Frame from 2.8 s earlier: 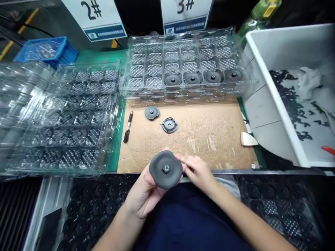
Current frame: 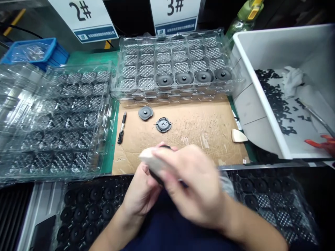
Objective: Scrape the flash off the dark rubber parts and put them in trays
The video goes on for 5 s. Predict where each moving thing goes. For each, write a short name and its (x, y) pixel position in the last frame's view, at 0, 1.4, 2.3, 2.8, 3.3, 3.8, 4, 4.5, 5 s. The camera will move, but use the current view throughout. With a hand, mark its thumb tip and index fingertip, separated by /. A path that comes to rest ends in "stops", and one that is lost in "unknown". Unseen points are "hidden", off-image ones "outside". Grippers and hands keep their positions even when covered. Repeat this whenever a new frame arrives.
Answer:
dark round rubber part: (160, 166) (156, 166) (120, 200) outside outside hidden hidden hidden hidden
dark round rubber part: (163, 125) (163, 125) (163, 125) (163, 125) (163, 125) (163, 125) (163, 125) (161, 129) (173, 126)
white wedge-shaped scraper: (152, 160) (182, 149) (183, 150) (183, 150) (183, 150) (183, 150) (183, 150) hidden hidden
left hand: (155, 168)/(157, 145) (158, 185)/(134, 147) (108, 206)/(112, 206) outside outside (150, 179)/(157, 178) (150, 147)/(159, 146) (145, 135)/(152, 134) (165, 137)/(157, 121)
right hand: (179, 174)/(167, 153) (183, 157)/(177, 144) (157, 186)/(152, 182) unknown

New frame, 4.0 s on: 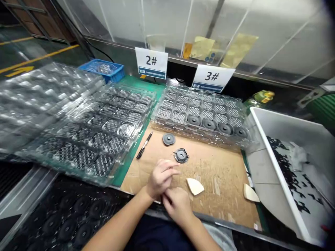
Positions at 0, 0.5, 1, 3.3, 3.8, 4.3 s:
dark round rubber part: (181, 155) (177, 158) (192, 161) hidden (186, 190) (179, 194)
white wedge-shaped scraper: (195, 186) hidden hidden (198, 171) (204, 177) (190, 198)
left hand: (171, 173)/(180, 176) (166, 159)/(172, 161) (186, 169)/(184, 152) unknown
right hand: (166, 196)/(162, 199) (179, 161)/(178, 144) (204, 156)/(195, 151) (209, 183)/(197, 172) (210, 188)/(205, 170) (204, 208)/(189, 193)

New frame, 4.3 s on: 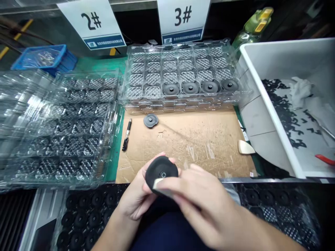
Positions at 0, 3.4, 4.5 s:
dark round rubber part: (162, 176) (175, 193) (172, 185)
white wedge-shaped scraper: (161, 185) (156, 181) (190, 155)
left hand: (166, 178)/(167, 155) (179, 199)/(183, 178) (158, 186)/(177, 166)
right hand: (176, 193)/(156, 182) (191, 194)/(166, 189) (198, 157)/(191, 147)

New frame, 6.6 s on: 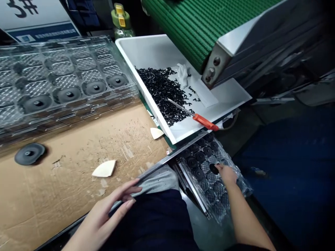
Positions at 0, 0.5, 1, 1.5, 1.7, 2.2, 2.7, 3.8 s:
dark round rubber part: (214, 168) (209, 159) hidden hidden hidden hidden hidden hidden
dark round rubber part: hidden outside outside outside outside (142, 12) (87, 210) (33, 216)
white wedge-shaped scraper: (105, 169) (105, 169) (105, 169) (105, 169) (105, 169) (105, 169) (105, 169) outside
left hand: (130, 201)/(138, 181) (142, 200)/(146, 185) (107, 212)/(118, 194) (49, 203)/(61, 190) (49, 206)/(61, 193) (45, 209)/(56, 196) (76, 236)/(70, 228) outside/(24, 200)
right hand: (213, 165)/(213, 164) (212, 155)/(213, 153) (167, 145)/(167, 137) (158, 146)/(158, 131) (132, 85)/(125, 56) (114, 26)/outside (46, 247)/(62, 214) outside

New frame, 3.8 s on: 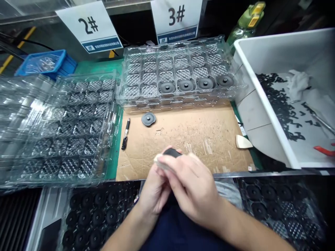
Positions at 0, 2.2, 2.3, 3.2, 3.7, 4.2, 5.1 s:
dark round rubber part: (171, 162) (163, 166) (161, 163) (155, 173) (160, 180) (161, 178) (164, 174)
white wedge-shaped scraper: (162, 162) (152, 146) (147, 164) (181, 154) (159, 171) (143, 195) (163, 186)
left hand: (164, 164)/(167, 148) (160, 161)/(166, 147) (163, 168)/(166, 149) (144, 184)/(158, 155) (153, 187)/(163, 166) unknown
right hand: (175, 166)/(164, 153) (159, 161)/(147, 151) (166, 174)/(151, 161) (187, 156)/(178, 150) (174, 175)/(151, 171) (163, 191)/(145, 188) (166, 188)/(151, 177)

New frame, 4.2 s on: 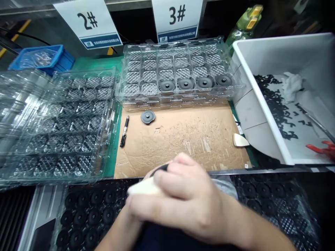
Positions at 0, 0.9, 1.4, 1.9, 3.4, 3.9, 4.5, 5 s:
dark round rubber part: (162, 173) (164, 169) (167, 175) (171, 182) (172, 180) (172, 192) (182, 207) (194, 191)
white wedge-shaped scraper: (144, 188) (163, 179) (157, 163) (161, 159) (189, 148) stops
right hand: (164, 183)/(146, 181) (167, 181)/(152, 171) (176, 181)/(157, 174) (176, 171)/(157, 167) (191, 188)/(184, 174) (187, 201)/(178, 187) (194, 215)/(185, 205) (206, 200)/(202, 191)

